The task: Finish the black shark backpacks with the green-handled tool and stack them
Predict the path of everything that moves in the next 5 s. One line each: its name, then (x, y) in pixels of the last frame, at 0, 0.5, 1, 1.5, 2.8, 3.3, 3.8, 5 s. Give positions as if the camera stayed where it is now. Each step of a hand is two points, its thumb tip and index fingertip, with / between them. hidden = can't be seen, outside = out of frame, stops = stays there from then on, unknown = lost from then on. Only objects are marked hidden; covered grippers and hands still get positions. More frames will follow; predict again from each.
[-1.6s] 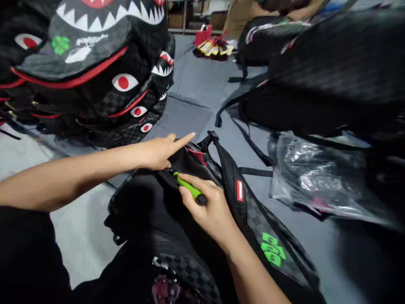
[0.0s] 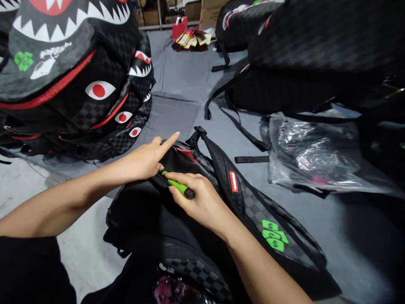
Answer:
green-handled tool: (180, 187) (182, 186) (182, 187) (182, 185) (177, 184) (333, 194) (359, 233) (279, 232)
black shark backpack: (193, 230) (194, 230) (195, 229) (195, 229) (173, 222) (179, 220) (184, 217) (187, 248)
black and pink label card: hidden hidden hidden hidden hidden (321, 186) (321, 190) (210, 193)
right hand: (173, 188)/(163, 176) (173, 187)/(164, 176) (174, 187)/(165, 175) (175, 186)/(166, 175) (171, 185)/(166, 175) (326, 192)/(331, 191) (301, 199)/(311, 197) (235, 212)/(228, 199)

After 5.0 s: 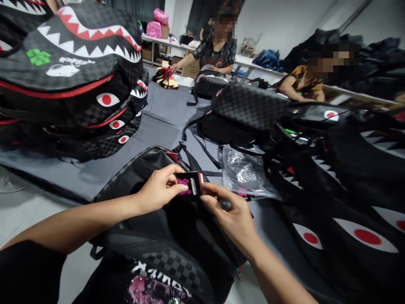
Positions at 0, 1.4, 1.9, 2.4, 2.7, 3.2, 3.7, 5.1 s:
green-handled tool: (224, 203) (189, 177) (182, 197) (190, 198) (180, 194) (192, 194) (194, 195) (199, 200)
black shark backpack: (171, 224) (161, 204) (170, 215) stops
black and pink label card: (189, 184) (166, 166) (159, 185) (166, 183) (165, 180) (167, 183) (169, 191) (174, 193)
left hand: (189, 188)/(186, 180) (153, 172)/(150, 153) (157, 184)/(158, 184) (164, 183)/(160, 177) (167, 181)/(169, 167) (168, 194)/(174, 170) (169, 203)/(177, 178) (160, 193)/(168, 194)
right hand: (203, 195)/(199, 189) (182, 169)/(175, 171) (176, 187)/(168, 190) (170, 191)/(178, 205) (163, 188)/(175, 198) (170, 191)/(165, 188) (174, 190)/(168, 188) (180, 191)/(177, 192)

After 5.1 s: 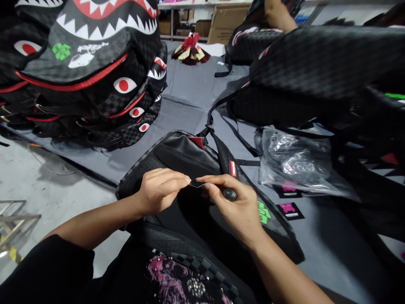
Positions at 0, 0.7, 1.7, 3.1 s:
green-handled tool: (229, 194) (224, 200) (199, 146) hidden
black shark backpack: (199, 211) (199, 211) (184, 202) (188, 202)
black and pink label card: (197, 184) (197, 185) (187, 151) hidden
left hand: (181, 183)/(190, 185) (187, 185)/(191, 184) (163, 162)/(157, 147) (164, 160)/(158, 148)
right hand: (205, 182)/(201, 183) (207, 183)/(203, 189) (191, 152)/(185, 153) (167, 148)/(169, 151)

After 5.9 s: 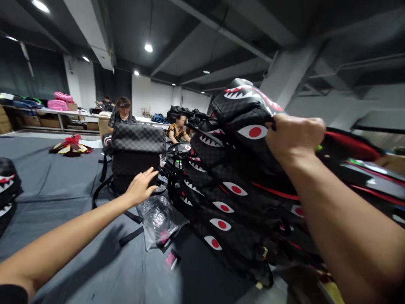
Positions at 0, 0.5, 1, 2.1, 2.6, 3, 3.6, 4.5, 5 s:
green-handled tool: (318, 147) hidden outside outside outside (111, 286) (109, 278) (107, 278) outside
black shark backpack: (259, 122) (201, 192) outside outside outside outside outside outside outside
left hand: (157, 185)/(158, 171) (114, 192)/(138, 179) unknown

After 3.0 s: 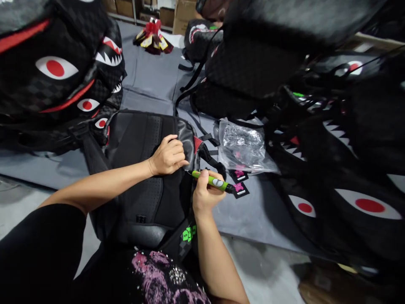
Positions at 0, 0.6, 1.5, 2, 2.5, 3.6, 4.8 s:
green-handled tool: (212, 181) (210, 174) (207, 173) (232, 201) (239, 293) (177, 219) (191, 180)
black shark backpack: (149, 177) (147, 174) (145, 174) (135, 180) (98, 256) (161, 218) (168, 207)
left hand: (188, 163)/(179, 161) (187, 164)/(178, 161) (187, 164)/(179, 162) (186, 166)/(169, 165) unknown
right hand: (203, 170)/(201, 174) (198, 165)/(196, 171) (197, 165)/(196, 171) (212, 185)/(212, 186) (210, 272)/(191, 251) (160, 211)/(156, 203) (180, 178)/(181, 173)

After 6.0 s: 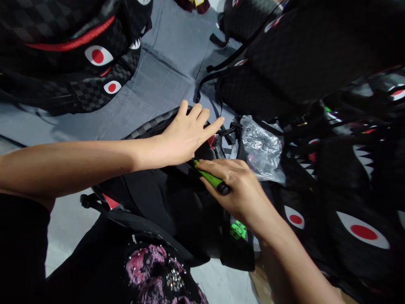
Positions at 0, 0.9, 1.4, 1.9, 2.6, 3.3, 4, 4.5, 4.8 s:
green-handled tool: (212, 177) (208, 177) (212, 180) (196, 173) (197, 177) (187, 165) stops
black shark backpack: (177, 194) (173, 197) (175, 196) (178, 209) (182, 207) (177, 201) (175, 198) stops
left hand: (197, 151)/(223, 118) (196, 147)/(219, 118) (190, 145)/(219, 118) (170, 153)/(217, 111) (161, 138)/(210, 104) (165, 135)/(207, 108) stops
right hand: (202, 175)/(193, 168) (201, 175)/(194, 167) (203, 178)/(198, 169) (187, 171)/(185, 160) (186, 174)/(186, 163) (179, 161)/(179, 154) stops

